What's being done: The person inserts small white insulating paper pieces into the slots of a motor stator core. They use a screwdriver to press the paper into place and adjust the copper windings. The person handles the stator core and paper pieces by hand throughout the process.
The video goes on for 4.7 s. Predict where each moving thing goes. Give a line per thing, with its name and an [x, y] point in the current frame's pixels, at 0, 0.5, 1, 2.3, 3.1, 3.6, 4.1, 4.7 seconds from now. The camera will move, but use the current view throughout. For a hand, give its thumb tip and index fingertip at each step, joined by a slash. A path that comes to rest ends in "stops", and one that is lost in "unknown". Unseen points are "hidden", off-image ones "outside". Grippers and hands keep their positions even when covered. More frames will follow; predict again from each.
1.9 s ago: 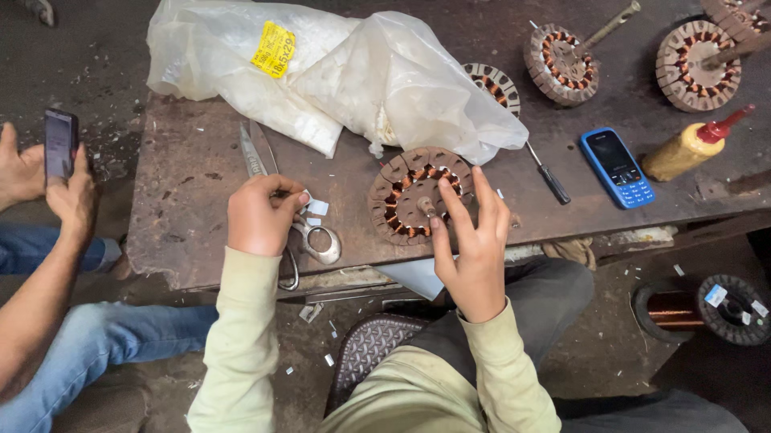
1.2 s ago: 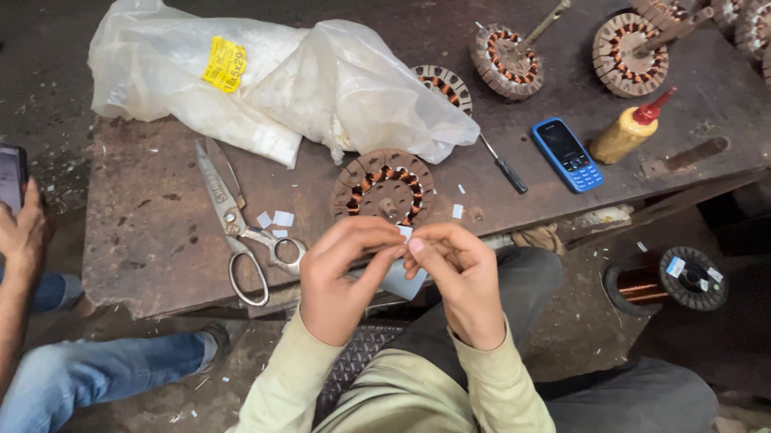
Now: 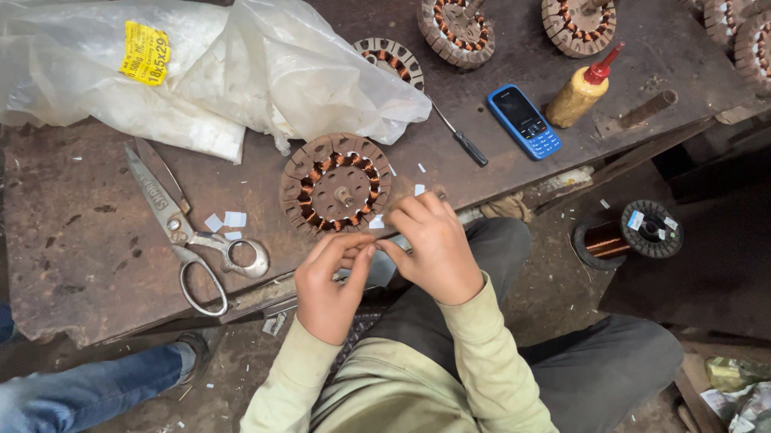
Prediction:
small white insulating paper piece: [377, 221] [373, 223] [369, 232] [382, 247] [392, 244] [396, 251] [388, 249] [376, 201]
left hand: [369, 249]/[368, 237] [358, 255]/[357, 242] [354, 261]/[355, 249] [379, 253]/[377, 243] [382, 252]/[382, 232] [388, 262]/[391, 247] [381, 257]/[380, 246] [345, 175]/[312, 144]
right hand: [385, 248]/[388, 226] [377, 250]/[379, 235] [387, 243]/[379, 235] [390, 255]/[385, 244] [397, 256]/[394, 237] [402, 253]/[399, 239] [393, 261]/[392, 233] [386, 209]/[390, 202]

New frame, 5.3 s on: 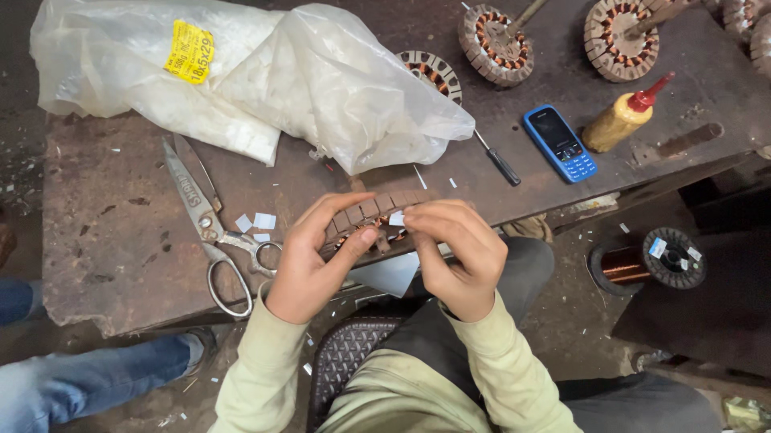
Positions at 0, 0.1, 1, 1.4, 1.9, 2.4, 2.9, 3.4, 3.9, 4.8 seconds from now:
round stator core with copper windings: [373, 223] [373, 225] [375, 221] [378, 218] [379, 215] [373, 226] [383, 260] [386, 276] [384, 270] [371, 204]
small white insulating paper piece: [396, 219] [394, 224] [395, 223] [392, 220] [389, 215] [385, 225] [389, 247] [392, 267] [387, 259] hidden
left hand: [372, 234]/[368, 199] [373, 232]/[371, 200] [380, 228]/[373, 196] [380, 227]/[373, 196] [382, 225]/[372, 195] [393, 251]/[366, 202] [395, 277]/[375, 239] [396, 291]/[381, 254] [395, 281]/[377, 243] [246, 210]/[248, 197]
right hand: [415, 225]/[414, 216] [415, 232]/[411, 222] [412, 228]/[411, 223] [415, 233]/[406, 222] [412, 241]/[395, 219] [412, 239]/[417, 206] [386, 283]/[401, 229] [389, 308]/[408, 249] [389, 296]/[404, 242] [396, 199]/[424, 163]

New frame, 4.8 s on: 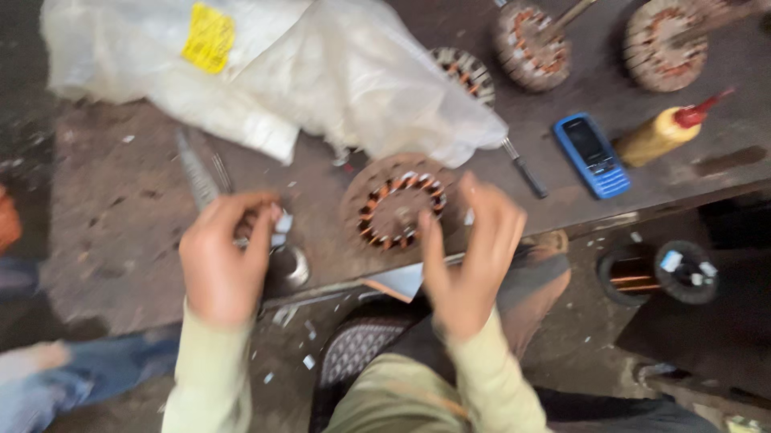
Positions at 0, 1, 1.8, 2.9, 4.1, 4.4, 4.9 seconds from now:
round stator core with copper windings: [400, 204] [400, 204] [400, 204] [400, 204] [417, 235] stops
small white insulating paper piece: hidden [428, 287] [446, 274] [433, 287] [435, 243] [443, 245] [435, 247]
left hand: [269, 213]/[271, 200] [425, 288]/[425, 275] [430, 285]/[438, 263] [369, 235]/[358, 214] [415, 252]/[413, 219] stops
right hand: [429, 213]/[465, 179] [441, 299]/[438, 280] [474, 296]/[480, 282] [441, 292]/[441, 278] [454, 261]/[452, 249] stops

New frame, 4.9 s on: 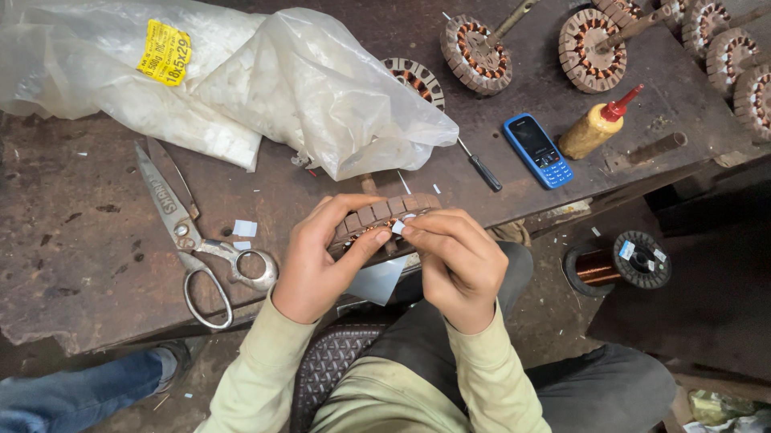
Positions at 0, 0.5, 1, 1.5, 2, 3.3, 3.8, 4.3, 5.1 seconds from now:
round stator core with copper windings: [381, 224] [388, 218] [391, 216] [397, 216] [395, 242] [404, 252] [401, 224] [394, 216] [376, 206]
small white insulating paper piece: [398, 227] [403, 219] [407, 214] [410, 214] [410, 253] hidden hidden hidden hidden
left hand: [383, 234]/[379, 204] [391, 229]/[383, 200] [398, 224]/[391, 194] [399, 235]/[394, 191] [411, 261]/[392, 223] [408, 266]/[402, 234] [403, 238]/[390, 208] [392, 219]/[377, 191] [266, 205]/[258, 190]
right hand: [420, 238]/[412, 231] [425, 239]/[412, 225] [419, 233]/[410, 216] [417, 240]/[407, 213] [398, 281]/[414, 206] [391, 304]/[420, 218] [522, 167]/[564, 145] [532, 177]/[566, 163] [516, 212]/[530, 202]

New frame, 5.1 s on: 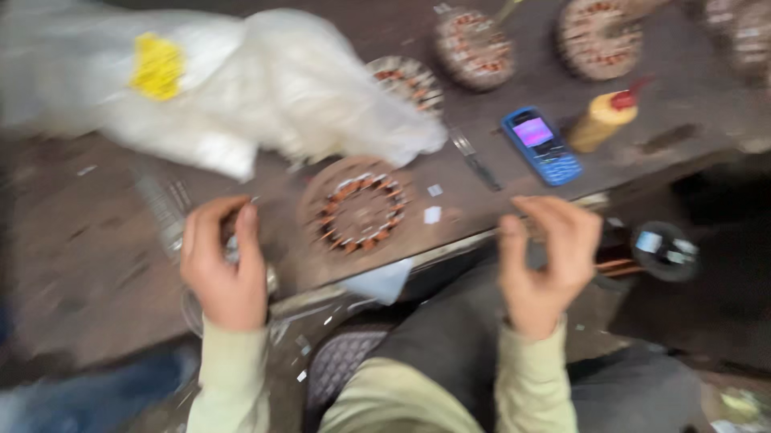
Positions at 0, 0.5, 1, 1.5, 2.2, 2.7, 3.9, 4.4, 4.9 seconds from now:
small white insulating paper piece: [242, 232] [241, 231] [311, 249] [408, 274] [426, 276] [418, 272] [438, 272] [424, 271] [405, 278]
left hand: [251, 215]/[243, 201] [236, 232]/[233, 218] [259, 244]/[256, 228] [396, 291]/[401, 264] [416, 285]/[418, 272] [416, 293]/[416, 264] [418, 293]/[422, 274] [405, 284]/[406, 272] [334, 238]/[298, 218]
right hand: [507, 215]/[521, 205] [498, 230]/[510, 221] [471, 259]/[476, 247] [424, 288]/[421, 268] [431, 291]/[427, 275] [434, 284]/[427, 267] [436, 287]/[438, 265] [418, 288]/[422, 263] [412, 284]/[413, 269]

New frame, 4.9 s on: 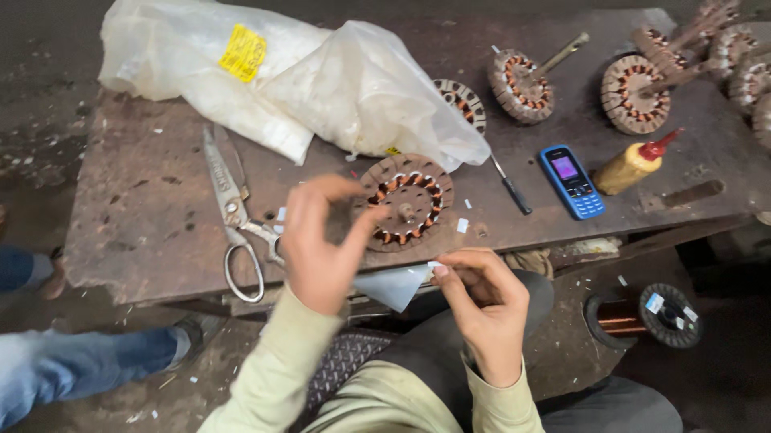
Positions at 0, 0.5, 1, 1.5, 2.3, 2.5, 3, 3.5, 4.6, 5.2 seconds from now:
round stator core with copper windings: [402, 202] [418, 213] [425, 230] [419, 227] [431, 223] [439, 225] [447, 218] [445, 221] [422, 256] [425, 252]
small white insulating paper piece: [434, 266] [440, 249] [441, 242] [436, 242] [445, 233] [452, 235] [452, 228] [452, 235] [428, 257] [428, 248]
left hand: [382, 216]/[355, 193] [411, 226]/[404, 200] [427, 245]/[423, 213] [419, 247]/[424, 211] [434, 237]/[438, 209] [439, 239]/[444, 211] [438, 231]/[443, 200] [438, 238]/[448, 206] [417, 279]/[420, 241] [422, 269]/[421, 234]
right hand: [440, 271]/[443, 258] [451, 259]/[458, 250] [453, 256]/[455, 244] [445, 255]/[450, 246] [455, 255]/[453, 236] [457, 252]/[456, 239] [463, 253]/[460, 230] [460, 263]/[458, 238] [419, 294]/[437, 238] [422, 276]/[440, 229]

